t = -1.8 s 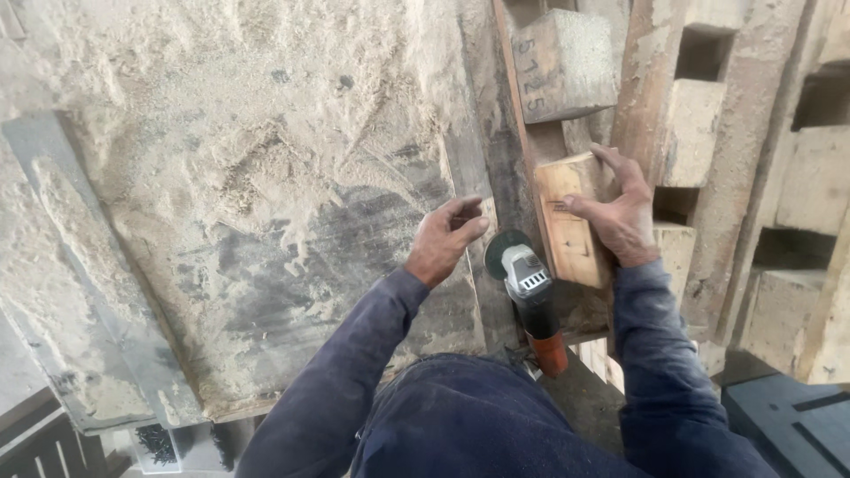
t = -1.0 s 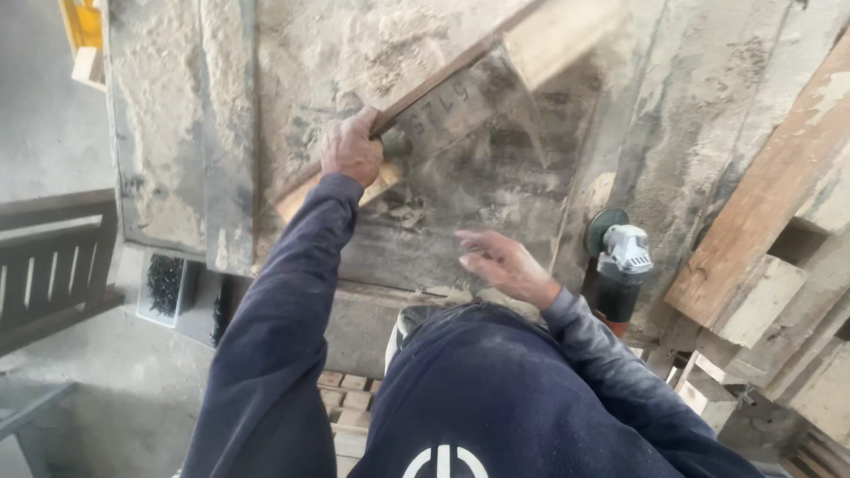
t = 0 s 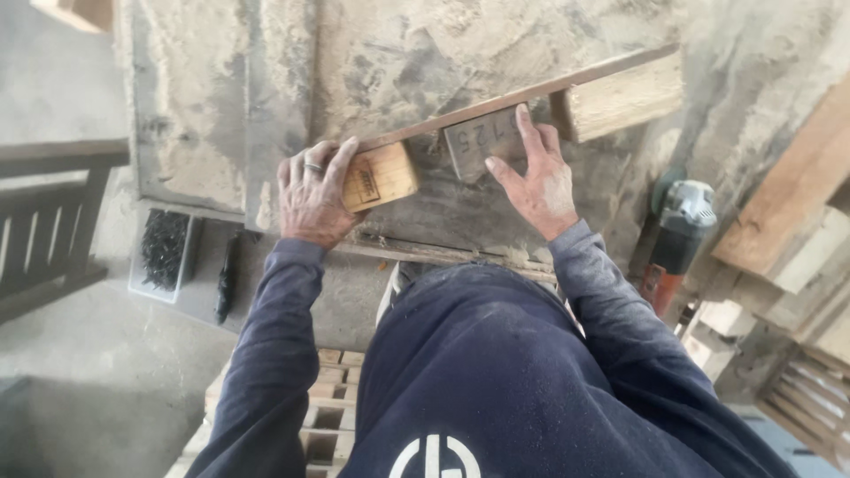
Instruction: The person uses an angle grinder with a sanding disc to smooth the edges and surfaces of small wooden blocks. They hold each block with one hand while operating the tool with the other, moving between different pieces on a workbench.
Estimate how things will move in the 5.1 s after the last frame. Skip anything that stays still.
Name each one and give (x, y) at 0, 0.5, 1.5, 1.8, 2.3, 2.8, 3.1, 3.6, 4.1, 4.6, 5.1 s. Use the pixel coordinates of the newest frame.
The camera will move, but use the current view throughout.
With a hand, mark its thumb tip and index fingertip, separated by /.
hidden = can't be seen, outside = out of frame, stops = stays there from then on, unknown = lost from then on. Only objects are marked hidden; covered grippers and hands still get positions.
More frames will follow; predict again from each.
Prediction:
wooden plank with three blocks attached: (483, 133) (514, 155) (514, 155) (514, 155) (514, 155) (514, 155) (514, 155) (539, 160) (523, 146) stops
angle grinder with green sanding disc: (677, 239) (677, 239) (707, 270) (699, 265) (688, 244) (688, 279) (662, 295) (628, 289) (685, 284) (723, 193) (558, 222)
left hand: (368, 215)/(349, 144) outside/(621, 462) outside outside (802, 455)/(793, 410) (608, 329)/(606, 296) (542, 227)/(542, 167) (524, 214)/(521, 136) (567, 272)/(587, 191) (649, 332)/(682, 301) (434, 283)/(386, 242)
right hand: (489, 164)/(524, 106) (516, 226)/(549, 175) (696, 309)/(753, 286) (691, 300)/(715, 278) (673, 292)/(665, 275) (669, 308)/(687, 282) (636, 311)/(662, 293) (605, 308)/(637, 286) (681, 317)/(692, 280) (713, 249)/(676, 236) (519, 277)/(547, 217)

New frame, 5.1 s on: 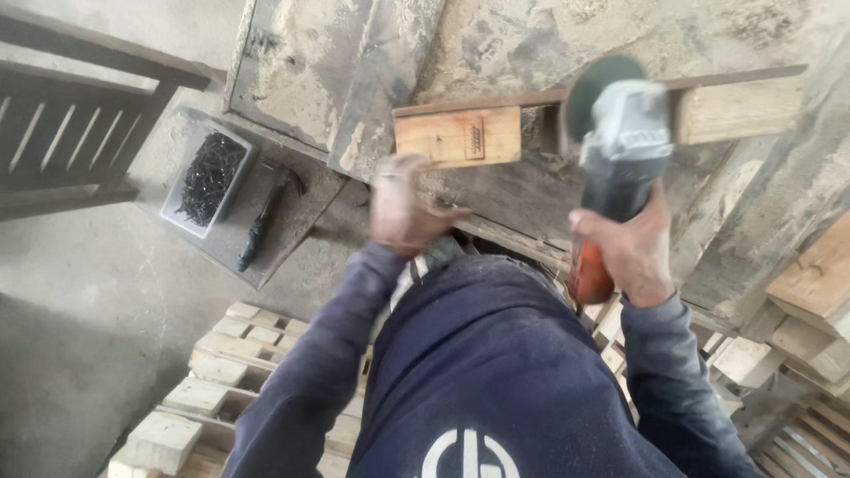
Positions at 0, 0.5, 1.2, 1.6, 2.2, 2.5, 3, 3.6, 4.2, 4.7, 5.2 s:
wooden plank with three blocks attached: (571, 117) (614, 116) (624, 115) (623, 115) (617, 120) (620, 116) (621, 116) (611, 128) (622, 128) stops
angle grinder with green sanding disc: (614, 183) (453, 169) (446, 161) (494, 155) (513, 154) (500, 145) (530, 144) (481, 182) (472, 175) (447, 179) (448, 190)
left hand: (473, 213)/(437, 155) (422, 177)/(399, 94) (421, 180)/(404, 95) (419, 176)/(402, 96) (415, 177)/(400, 92) (417, 175)/(400, 95) stops
right hand: (579, 215)/(620, 164) (439, 209)/(480, 153) (433, 197)/(479, 150) (468, 190)/(520, 152) (486, 184)/(542, 150) (477, 182)/(531, 147) (503, 179)/(558, 151) (459, 214)/(498, 166) (455, 214)/(495, 172) (432, 216)/(472, 169) (433, 227)/(475, 185)

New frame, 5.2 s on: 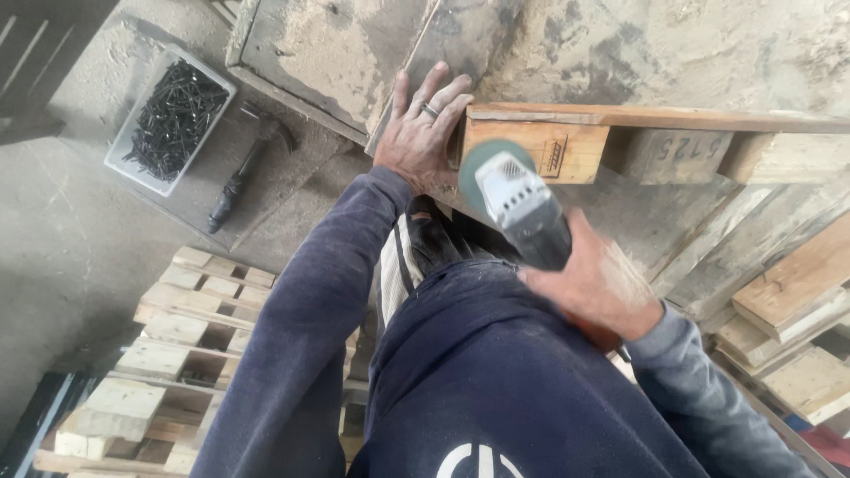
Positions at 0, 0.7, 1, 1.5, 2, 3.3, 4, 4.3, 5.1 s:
wooden plank with three blocks attached: (673, 146) (682, 144) (683, 143) (688, 146) (689, 148) (691, 141) (693, 135) (685, 139) (684, 137)
angle grinder with green sanding disc: (537, 230) (572, 242) (569, 241) (568, 255) (632, 258) (606, 234) (628, 211) (571, 226) (599, 234)
right hand: (527, 278)/(560, 223) (557, 284)/(599, 243) (555, 284)/(593, 242) (552, 296)/(591, 250) (602, 285)/(649, 260) (596, 265)/(648, 218) (604, 251)/(652, 214) (558, 269)/(601, 227) (572, 270)/(608, 215)

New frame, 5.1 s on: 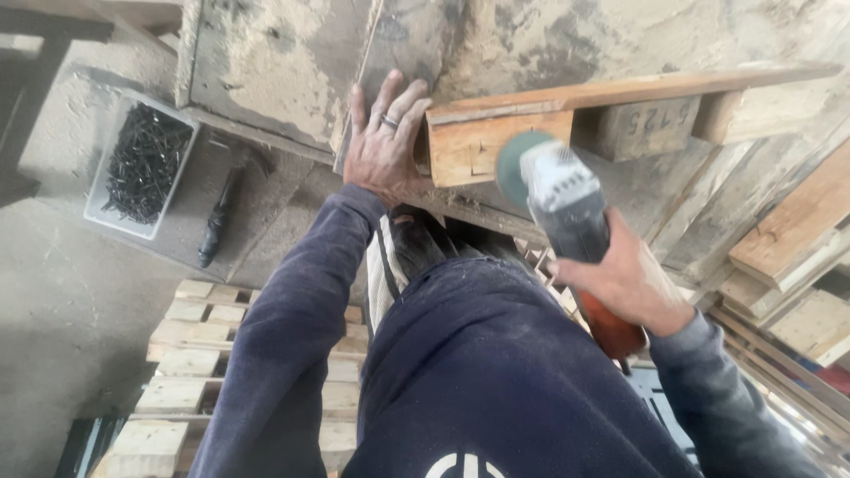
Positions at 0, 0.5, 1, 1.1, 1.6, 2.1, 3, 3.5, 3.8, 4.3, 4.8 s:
angle grinder with green sanding disc: (578, 228) (581, 227) (577, 237) (576, 228) (578, 233) (538, 218) (527, 239) (515, 228) (533, 229) (530, 258) (548, 250)
right hand: (555, 269)/(584, 207) (559, 266)/(588, 204) (560, 274)/(587, 202) (561, 271)/(586, 204) (564, 269)/(586, 205) (531, 274)/(555, 209) (515, 281)/(538, 213) (511, 288)/(531, 221) (521, 291)/(544, 222) (520, 298)/(545, 226) (540, 297)/(566, 229)

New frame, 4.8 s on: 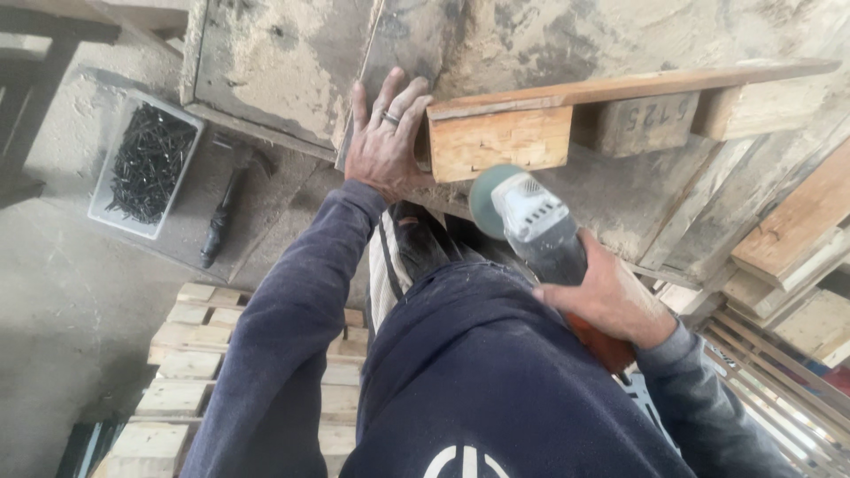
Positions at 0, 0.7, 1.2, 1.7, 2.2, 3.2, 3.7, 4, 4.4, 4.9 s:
angle grinder with green sanding disc: (550, 247) (570, 202) (540, 198) (564, 207) (534, 223) (519, 204) (543, 211) (587, 219) (588, 217) (624, 152)
left hand: (441, 186)/(427, 94) (444, 187)/(427, 95) (445, 188)/(426, 93) (441, 190)/(425, 93) (444, 187)/(424, 93) (442, 188)/(423, 91) (437, 189)/(422, 89) (439, 181)/(423, 89) (443, 176)/(427, 82) (441, 165)/(431, 77)
right hand: (543, 293)/(568, 228) (566, 248)/(605, 194) (541, 245)/(577, 177) (567, 251)/(601, 189) (536, 262)/(569, 202) (525, 246)/(555, 187) (540, 257)/(572, 197) (581, 263)/(614, 220) (577, 258)/(617, 217) (621, 204)/(657, 155)

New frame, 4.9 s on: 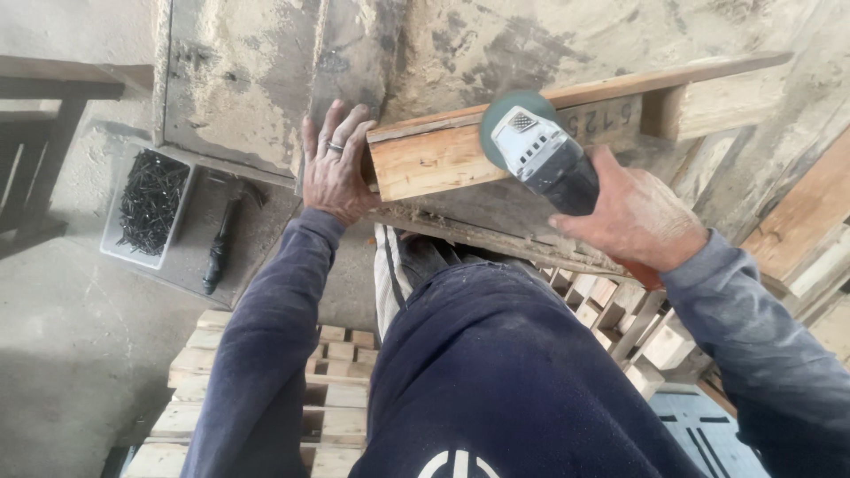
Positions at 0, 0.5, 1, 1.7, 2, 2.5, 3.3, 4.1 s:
wooden plank with three blocks attached: (592, 117) (592, 122) (595, 126) (589, 128) (585, 125) (633, 142) stops
angle grinder with green sanding disc: (558, 173) (602, 168) (679, 146) (663, 155) (682, 146) (672, 223) (681, 205) (620, 208)
left hand: (399, 198)/(372, 121) (400, 190)/(372, 122) (400, 193)/(372, 120) (392, 179)/(366, 118) (386, 192)/(363, 119) (518, 251)/(502, 252) (741, 233)/(709, 216) (675, 226)/(652, 213)
right hand: (557, 224)/(595, 172) (601, 218)/(634, 161) (664, 198)/(705, 143) (653, 204)/(692, 149) (671, 195)/(707, 142) (663, 268)/(669, 210) (671, 294)/(671, 235) (631, 288)/(616, 226)

